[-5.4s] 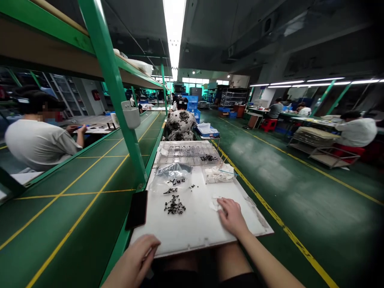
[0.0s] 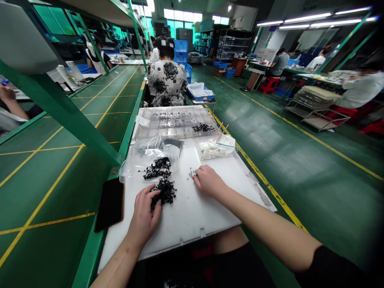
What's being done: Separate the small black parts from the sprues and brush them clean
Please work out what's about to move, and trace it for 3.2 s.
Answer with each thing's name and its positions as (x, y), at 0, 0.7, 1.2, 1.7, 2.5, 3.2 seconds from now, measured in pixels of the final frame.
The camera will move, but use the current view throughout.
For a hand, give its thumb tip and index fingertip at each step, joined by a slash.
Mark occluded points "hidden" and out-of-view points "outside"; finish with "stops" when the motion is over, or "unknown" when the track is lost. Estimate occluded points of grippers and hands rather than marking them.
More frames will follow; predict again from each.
small heap of loose dark parts: (192, 174) (196, 178) (199, 182) stops
left hand: (159, 201)/(161, 192) (158, 200)/(162, 193) (158, 203)/(162, 196) (155, 202)/(160, 195) (155, 204)/(157, 196) (147, 205)/(155, 198)
right hand: (192, 178)/(195, 174) (194, 187)/(193, 181) (220, 187)/(222, 185) (215, 194)/(217, 191) (191, 189)/(191, 185) (182, 145)/(183, 140)

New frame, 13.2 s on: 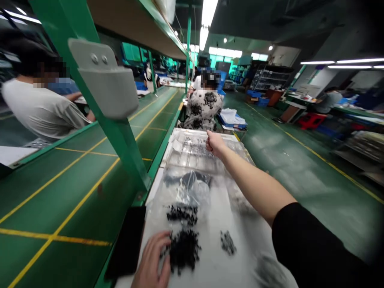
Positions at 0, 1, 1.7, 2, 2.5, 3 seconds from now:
small heap of loose dark parts: (227, 242) hidden (226, 238) (226, 236) (223, 237) (220, 237)
right hand: (200, 140)/(202, 140) (208, 230)/(210, 223) (222, 222)/(223, 217) (227, 225)/(228, 215) (206, 236)/(207, 222) (215, 243)/(218, 227)

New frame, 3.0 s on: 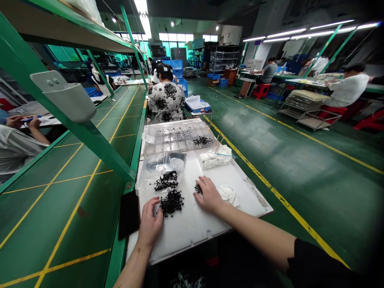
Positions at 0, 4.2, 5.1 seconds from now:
right hand: (193, 193)/(194, 183) (173, 144)/(176, 143) (190, 187)/(192, 183)

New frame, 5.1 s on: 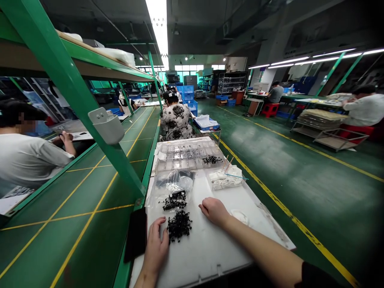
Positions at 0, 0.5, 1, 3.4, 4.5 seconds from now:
right hand: (199, 209)/(200, 205) (205, 202)/(206, 199) (212, 198)/(212, 194) (181, 159)/(184, 156) (183, 150)/(185, 148)

